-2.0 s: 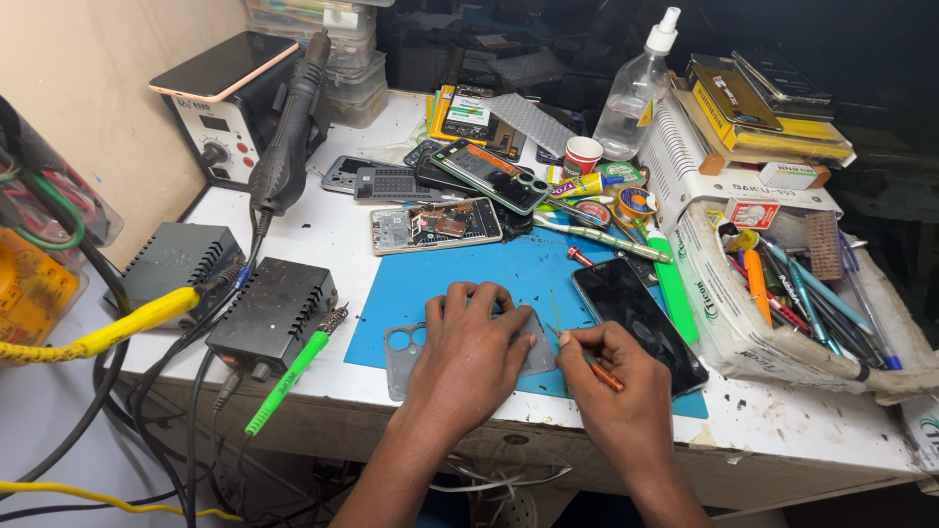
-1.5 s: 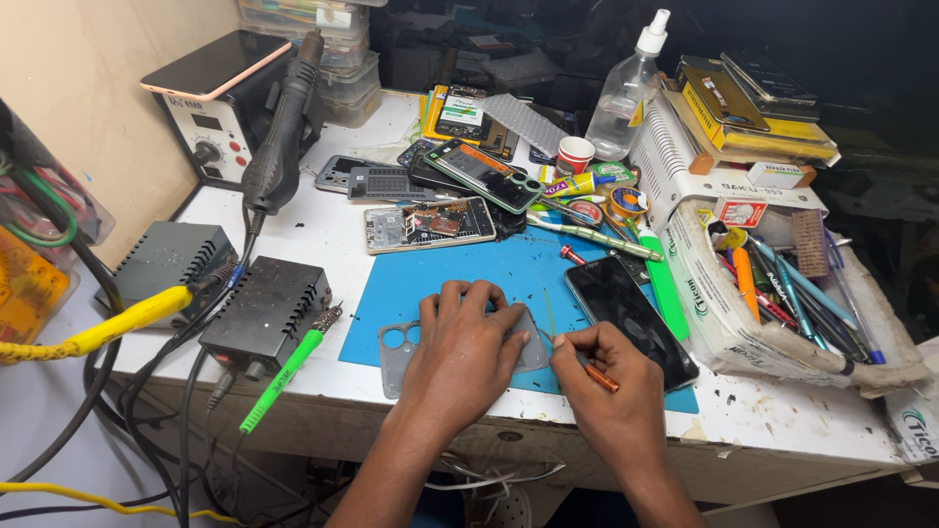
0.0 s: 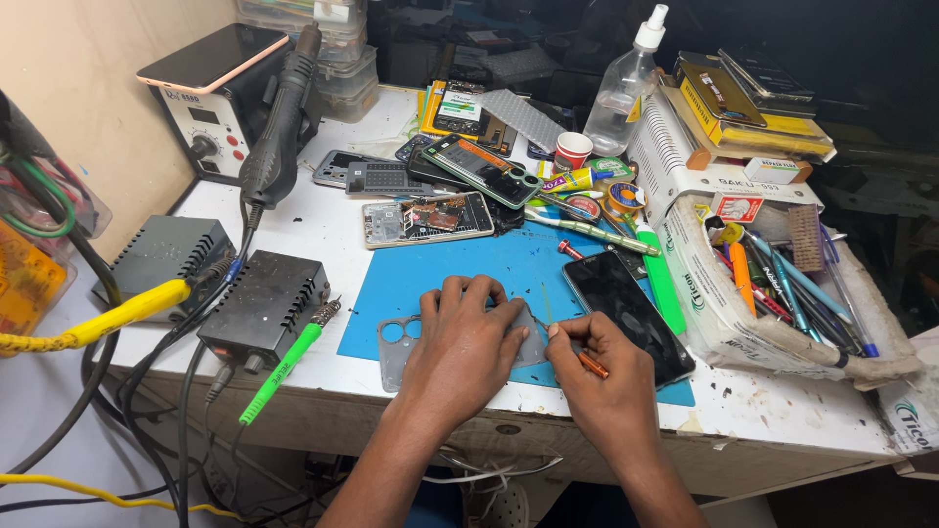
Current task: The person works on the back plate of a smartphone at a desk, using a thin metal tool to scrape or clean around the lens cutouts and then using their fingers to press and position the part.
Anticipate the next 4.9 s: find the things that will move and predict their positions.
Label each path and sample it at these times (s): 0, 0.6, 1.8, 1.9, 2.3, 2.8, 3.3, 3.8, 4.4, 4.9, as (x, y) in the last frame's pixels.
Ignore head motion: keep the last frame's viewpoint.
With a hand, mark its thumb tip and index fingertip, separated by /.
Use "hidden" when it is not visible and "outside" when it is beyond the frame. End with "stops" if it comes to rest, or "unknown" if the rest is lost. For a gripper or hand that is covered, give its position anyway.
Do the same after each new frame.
grey phone back plate: (462, 346) (467, 348) (473, 346) (473, 346) (473, 346) (473, 346) (473, 346) (473, 346) (480, 344) (492, 338)
thin metal tool with orange handle: (577, 352) (592, 357) (582, 359) (582, 360) (581, 359) (581, 359) (581, 361) (581, 360) (579, 359) (594, 365)
left hand: (524, 335)/(518, 311) (536, 313)/(543, 311) (502, 258)/(505, 263) (493, 249)/(499, 259) (525, 264)/(504, 273) (535, 298)/(526, 298) (504, 255)/(508, 270) (480, 241)/(463, 233) (514, 290)/(492, 238) (494, 339)/(529, 317)
right hand: (555, 332)/(555, 338) (565, 333)/(565, 338) (555, 337)/(562, 339) (556, 338)/(562, 343) (556, 339)/(560, 339) (556, 338)/(561, 340) (554, 340)/(560, 343) (555, 341)/(560, 343) (555, 343)/(560, 342) (572, 343)/(576, 335)

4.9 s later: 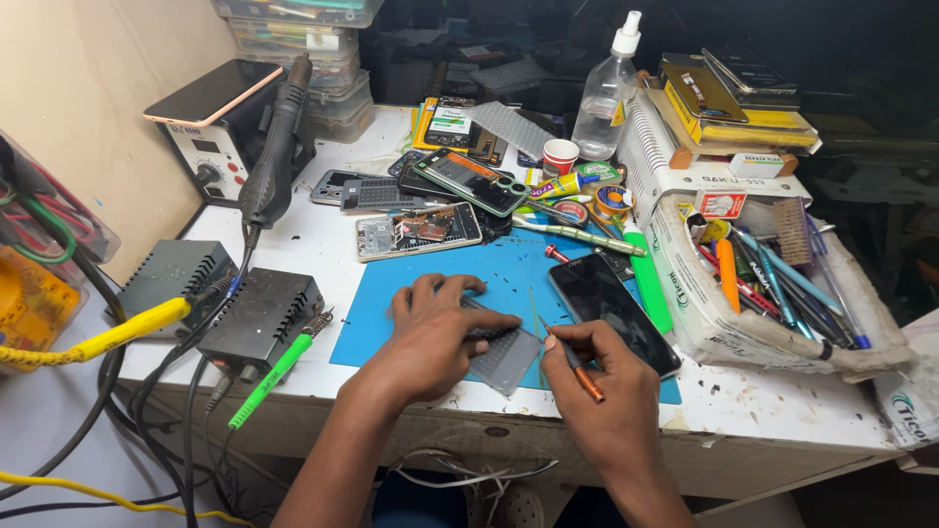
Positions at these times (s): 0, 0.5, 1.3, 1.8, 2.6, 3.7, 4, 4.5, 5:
grey phone back plate: (477, 343) (466, 309) (467, 309) (467, 310) (468, 307) (472, 299) stops
thin metal tool with orange handle: (574, 365) (579, 382) (567, 383) (578, 382) (589, 379) (637, 368) (625, 367) (605, 376) (573, 380)
left hand: (479, 345)/(513, 321) (511, 336)/(497, 299) (517, 341)/(502, 304) (518, 341)/(503, 304) (514, 345)/(510, 296) (581, 322)/(576, 308) (588, 353)/(582, 346) (526, 294)/(518, 309) (505, 321)/(506, 293)
right hand: (551, 345)/(556, 337) (553, 365)/(557, 365) (542, 363)/(548, 370) (551, 362)/(557, 369) (561, 361)/(559, 354) (619, 349)/(617, 338) (596, 357)/(602, 340) (576, 361)/(586, 347) (543, 366)/(548, 363)

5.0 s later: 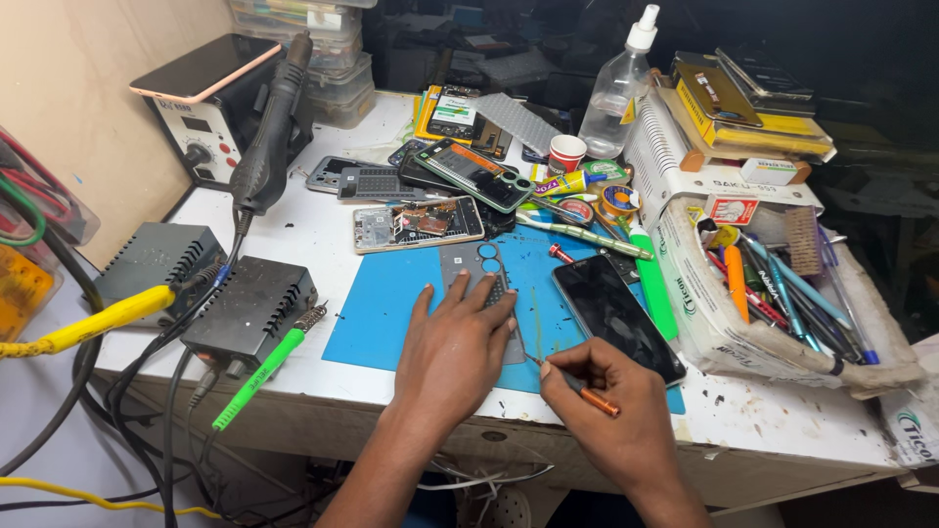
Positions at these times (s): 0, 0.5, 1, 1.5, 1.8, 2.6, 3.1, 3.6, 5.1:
right hand: (547, 373)/(551, 370) (549, 367)/(554, 371) (543, 363)/(547, 359) (544, 372)/(545, 362) (540, 369)/(543, 361) (538, 366)/(539, 361) (536, 363)/(540, 360) (541, 362)/(545, 361) (538, 355)/(542, 361)

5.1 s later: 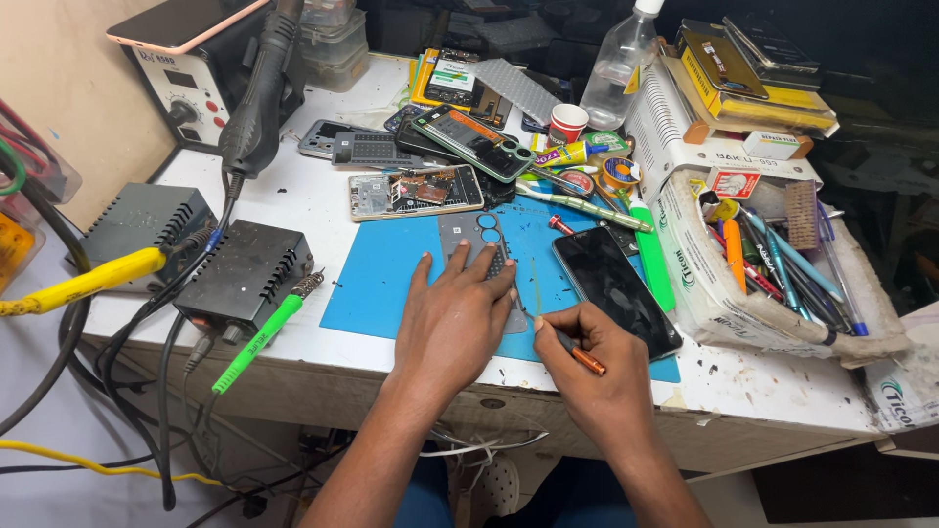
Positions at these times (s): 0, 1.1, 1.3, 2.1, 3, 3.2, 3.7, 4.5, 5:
thin metal tool with orange handle: (569, 348) (558, 328) (545, 321) (606, 301) (570, 359) (570, 357) stops
right hand: (540, 328)/(544, 334) (517, 322)/(529, 304) (517, 314)/(527, 300) (577, 280)/(574, 251) (541, 342)/(545, 344) (540, 340)/(544, 342) (540, 334)/(546, 339) stops

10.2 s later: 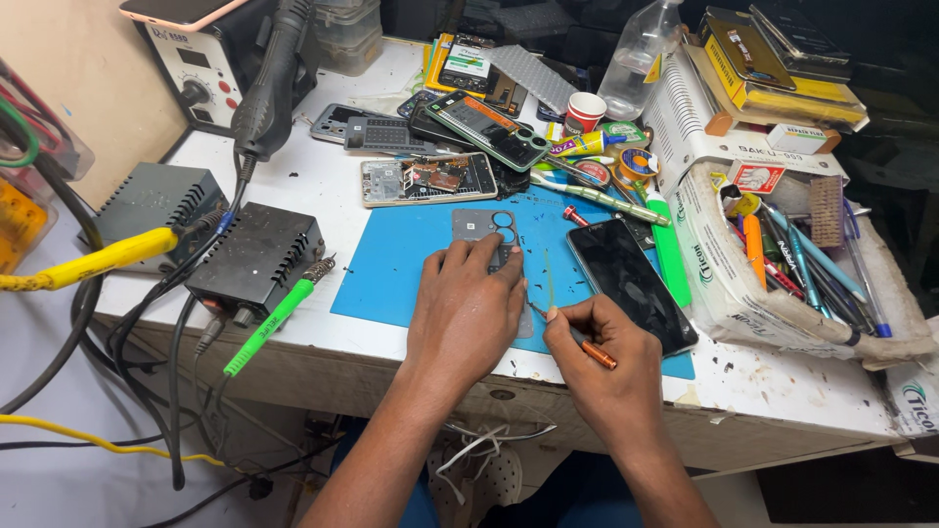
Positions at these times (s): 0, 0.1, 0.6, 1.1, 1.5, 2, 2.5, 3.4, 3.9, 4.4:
thin metal tool with orange handle: (578, 340) (580, 343) (580, 342) (579, 342) (579, 325) (594, 328) (608, 332) (568, 344) (575, 349) (575, 347)
right hand: (553, 318)/(557, 330) (554, 317)/(557, 332) (553, 317)/(558, 330) (552, 317)/(558, 332) (552, 313)/(550, 292) (548, 315)/(561, 293) (572, 311)/(577, 292) (542, 323)/(547, 328) stops

